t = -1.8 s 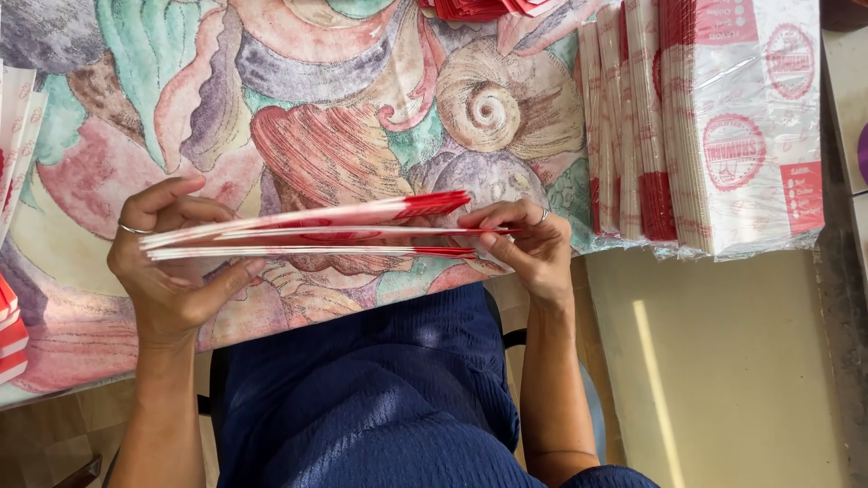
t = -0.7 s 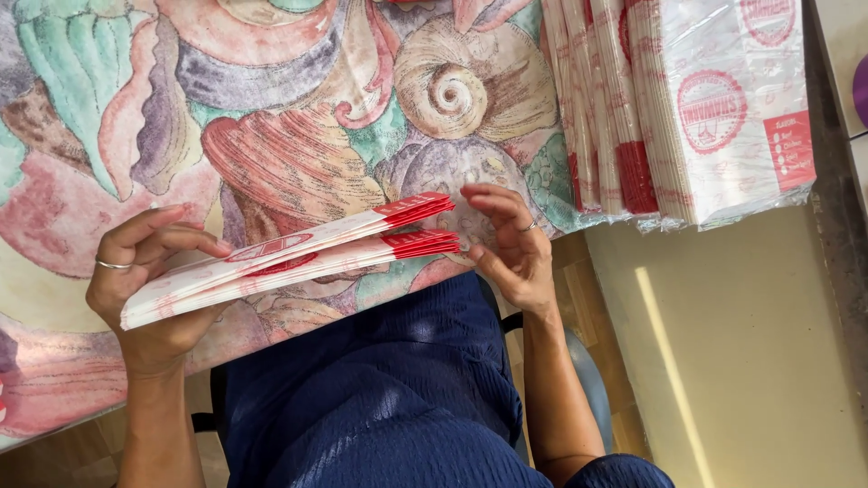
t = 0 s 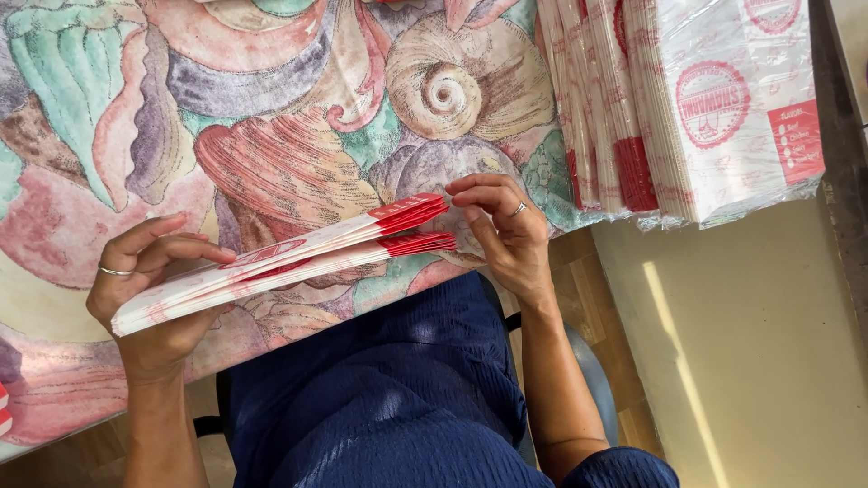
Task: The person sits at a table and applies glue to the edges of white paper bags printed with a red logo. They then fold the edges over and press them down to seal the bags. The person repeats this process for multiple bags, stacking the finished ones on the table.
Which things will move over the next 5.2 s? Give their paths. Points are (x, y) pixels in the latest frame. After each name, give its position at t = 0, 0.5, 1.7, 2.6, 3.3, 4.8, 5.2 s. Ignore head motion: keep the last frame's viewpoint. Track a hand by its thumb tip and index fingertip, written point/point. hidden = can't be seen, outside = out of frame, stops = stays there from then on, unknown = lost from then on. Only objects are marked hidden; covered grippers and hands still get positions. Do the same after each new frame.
bunch of folded shawarma paper bags: (285, 262) (284, 257) (284, 260) (294, 277) (291, 284) (210, 440) (185, 439)
left hand: (241, 292)/(177, 222) (244, 282)/(176, 217) (240, 278)/(183, 234) (254, 290)/(199, 252) (222, 302)/(158, 254) (115, 473)/(126, 471) (148, 470)/(95, 446)
right hand: (467, 208)/(456, 202) (449, 223)/(457, 208) (460, 235)/(453, 207) (417, 253)/(423, 209) (455, 263)/(465, 224) (235, 469)/(224, 386) (173, 454)/(176, 438)

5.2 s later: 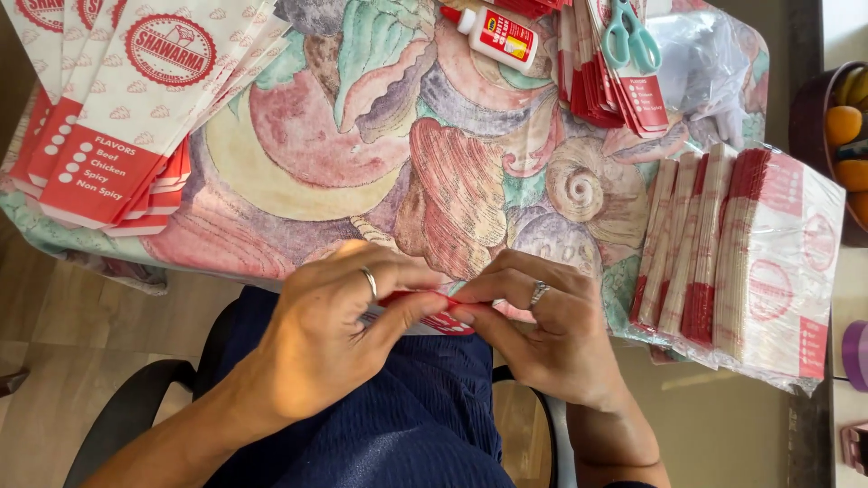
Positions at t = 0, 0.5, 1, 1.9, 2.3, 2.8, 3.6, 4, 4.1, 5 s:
bunch of folded shawarma paper bags: (414, 312) (417, 294) (375, 194) outside outside stops
left hand: (442, 308)/(432, 272) (421, 281)/(404, 244) (292, 209)/(266, 148) (173, 81)/(126, 17) (77, 119)/(60, 77) outside outside outside outside outside
right hand: (456, 307)/(461, 299) (429, 322)/(433, 239) (512, 201)/(523, 191) (552, 34)/(567, 23) outside outside outside outside outside outside

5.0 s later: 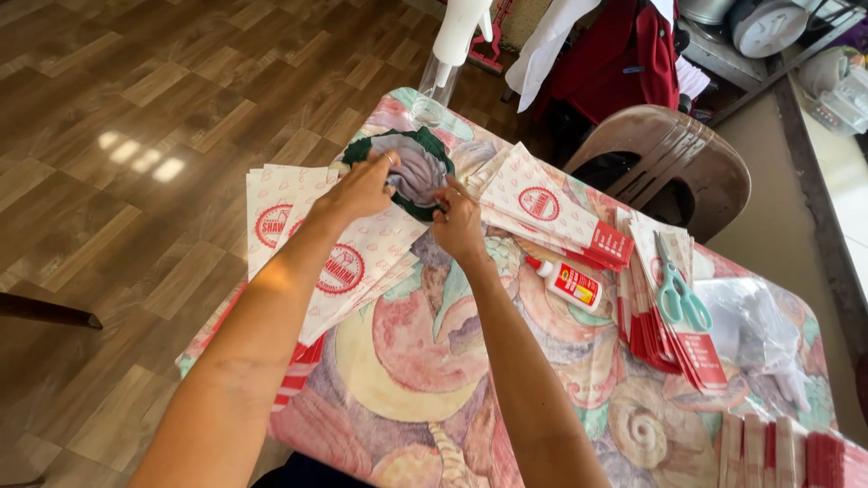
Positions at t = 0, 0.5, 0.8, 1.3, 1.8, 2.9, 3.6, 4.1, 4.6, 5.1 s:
loose pile of shawarma paper bags: (275, 241) (304, 251) (319, 274) (312, 294) stops
white and red shawarma paper bag: (332, 278) (358, 301) (435, 335) (519, 390) (514, 404) (515, 410) (670, 480) stops
white and red shawarma paper bag: hidden hidden (411, 283) (439, 351) (439, 351) (439, 351) (560, 421) (553, 418) (554, 426) (555, 426)
left hand: (391, 189)/(394, 166) (356, 309)/(338, 264) (410, 338)/(407, 292) (463, 474)/(471, 463) outside (432, 466)/(454, 469) outside/(550, 481) outside outside outside
right hand: (437, 211)/(439, 201) (435, 298)/(435, 272) (420, 381)/(421, 353) outside/(510, 486) outside outside/(505, 487) outside outside outside outside

